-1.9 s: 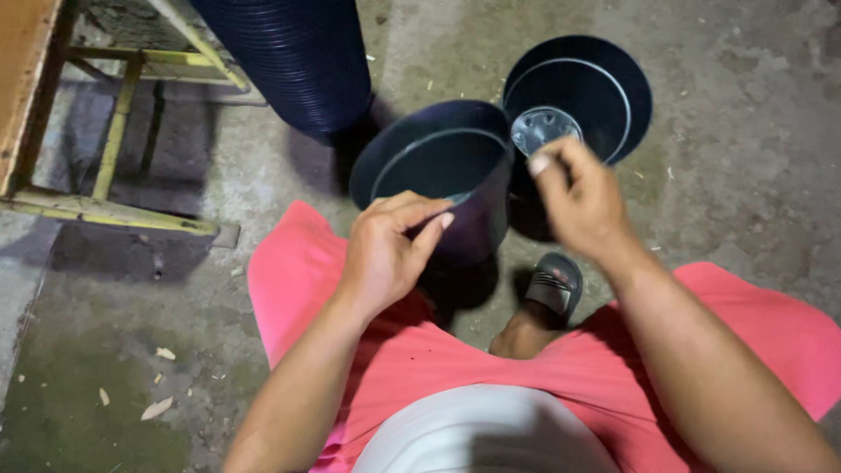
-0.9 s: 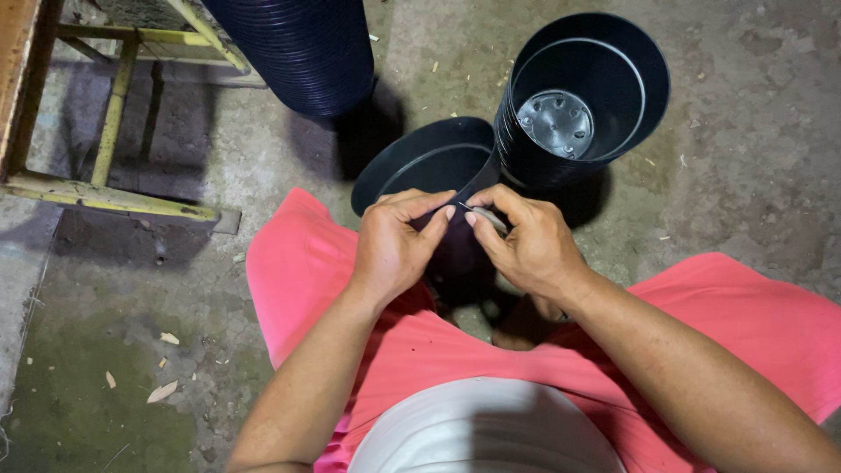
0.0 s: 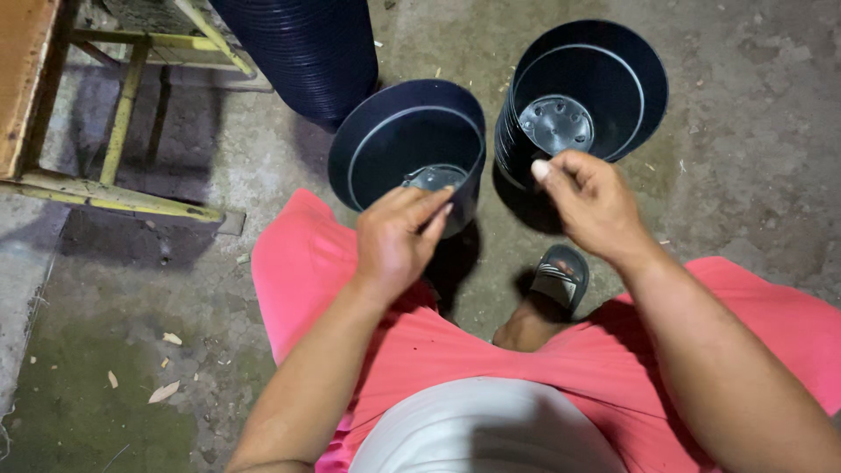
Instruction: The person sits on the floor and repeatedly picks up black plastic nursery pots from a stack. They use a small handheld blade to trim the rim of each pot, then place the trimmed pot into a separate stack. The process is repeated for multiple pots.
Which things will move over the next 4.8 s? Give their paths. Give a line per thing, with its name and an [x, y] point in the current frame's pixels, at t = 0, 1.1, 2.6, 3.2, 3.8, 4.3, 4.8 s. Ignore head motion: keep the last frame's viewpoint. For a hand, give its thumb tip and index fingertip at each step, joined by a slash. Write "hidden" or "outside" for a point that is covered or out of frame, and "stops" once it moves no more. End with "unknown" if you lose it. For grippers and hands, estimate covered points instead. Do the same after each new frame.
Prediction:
black plastic nursery pot: [409, 155] [458, 147] [439, 197] [434, 197] [435, 170] outside outside
small handheld trimming blade: [565, 176] [564, 155] [482, 224] [479, 224] [488, 216] [609, 177] [572, 192]
left hand: [446, 210]/[448, 191] [460, 243]/[471, 227] [452, 217]/[454, 205] [451, 222]/[454, 206] [465, 225]/[471, 205] [448, 110]/[479, 77] outside
right hand: [533, 172]/[525, 175] [535, 164]/[540, 164] [471, 227]/[469, 210] [470, 232]/[469, 217] [481, 223]/[488, 210] [595, 183]/[584, 166] [558, 193]/[553, 175]

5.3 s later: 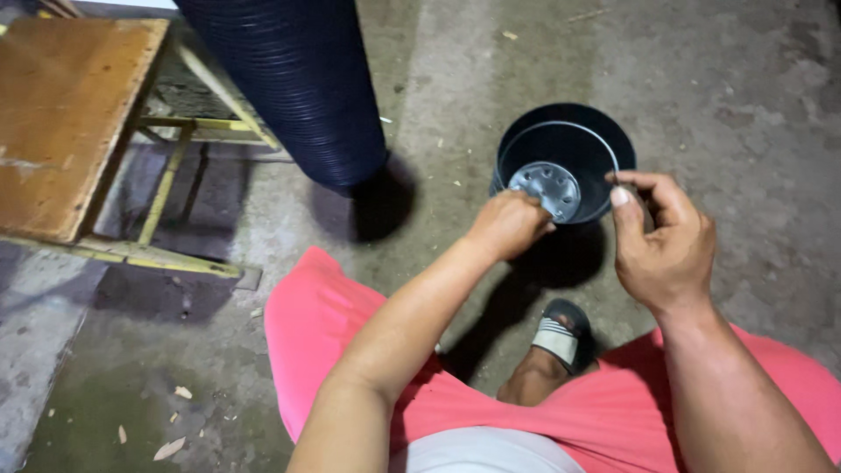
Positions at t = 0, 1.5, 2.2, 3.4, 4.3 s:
black plastic nursery pot: [564, 164] [470, 245] [468, 249] [437, 196] [499, 210]
small handheld trimming blade: [631, 194] [511, 249] [505, 257] [568, 212] [620, 179]
left hand: [557, 229]/[546, 219] [460, 245]/[466, 228] [469, 255]/[476, 237] [460, 239]/[464, 220] [455, 311]/[472, 296]
right hand: [619, 191]/[617, 178] [499, 252]/[498, 235] [490, 257]/[493, 245] [559, 209]/[554, 221] [588, 179]/[597, 193]

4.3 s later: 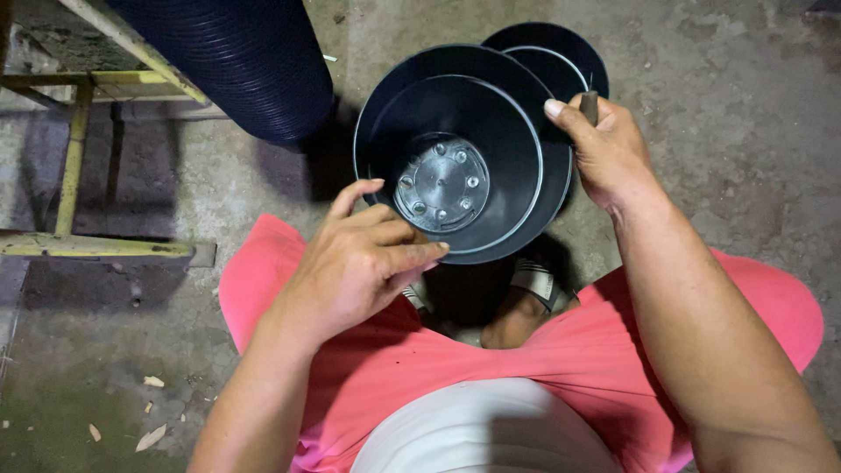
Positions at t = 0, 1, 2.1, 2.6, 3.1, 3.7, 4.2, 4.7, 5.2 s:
black plastic nursery pot: [463, 154] [408, 199] [388, 189] [410, 191] [414, 169] [403, 171] [424, 153] [421, 157] [403, 208]
small handheld trimming blade: [589, 106] [450, 220] [448, 219] [501, 213] [526, 150] [506, 163] [529, 141] [525, 145] [458, 215]
left hand: [426, 271]/[443, 253] [415, 215]/[418, 202] [431, 231]/[435, 207] [433, 228]/[439, 204] [471, 254]/[473, 224] [460, 245]/[448, 240] [424, 250]/[433, 234] [429, 248]/[433, 236] [414, 219]/[413, 206]
right hand: [555, 109]/[565, 124] [437, 225]/[435, 207] [437, 225]/[446, 210] [489, 216]/[479, 216] [495, 164]/[511, 166] [475, 180]/[486, 174] [501, 156]/[503, 151] [497, 155]/[500, 153] [450, 220]/[447, 202]

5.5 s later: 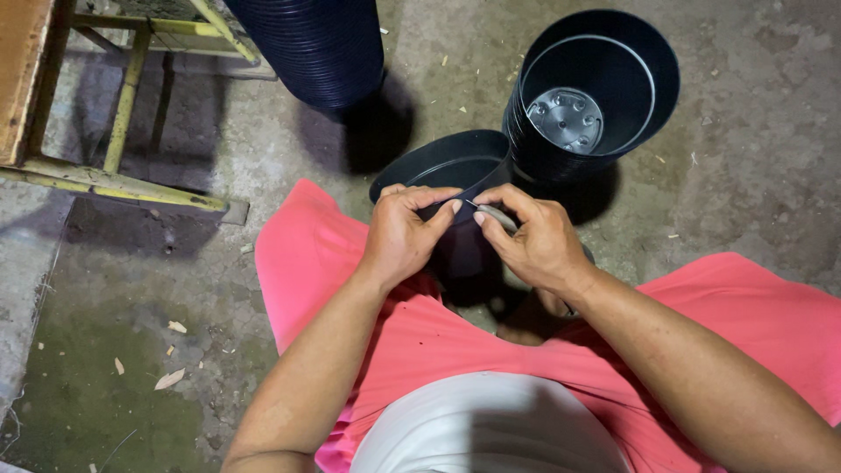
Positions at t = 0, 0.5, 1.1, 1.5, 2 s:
black plastic nursery pot: [447, 191] [440, 184] [450, 160] outside hidden
small handheld trimming blade: [493, 214] [492, 215] [505, 209] [616, 166] [572, 187]
left hand: [457, 208]/[459, 196] [460, 212]/[464, 196] [473, 215]/[479, 196] [464, 84]/[488, 49] unknown
right hand: [481, 218]/[481, 203] [479, 219]/[482, 207] [493, 215]/[500, 203] [592, 181]/[585, 168] [556, 189]/[557, 173]

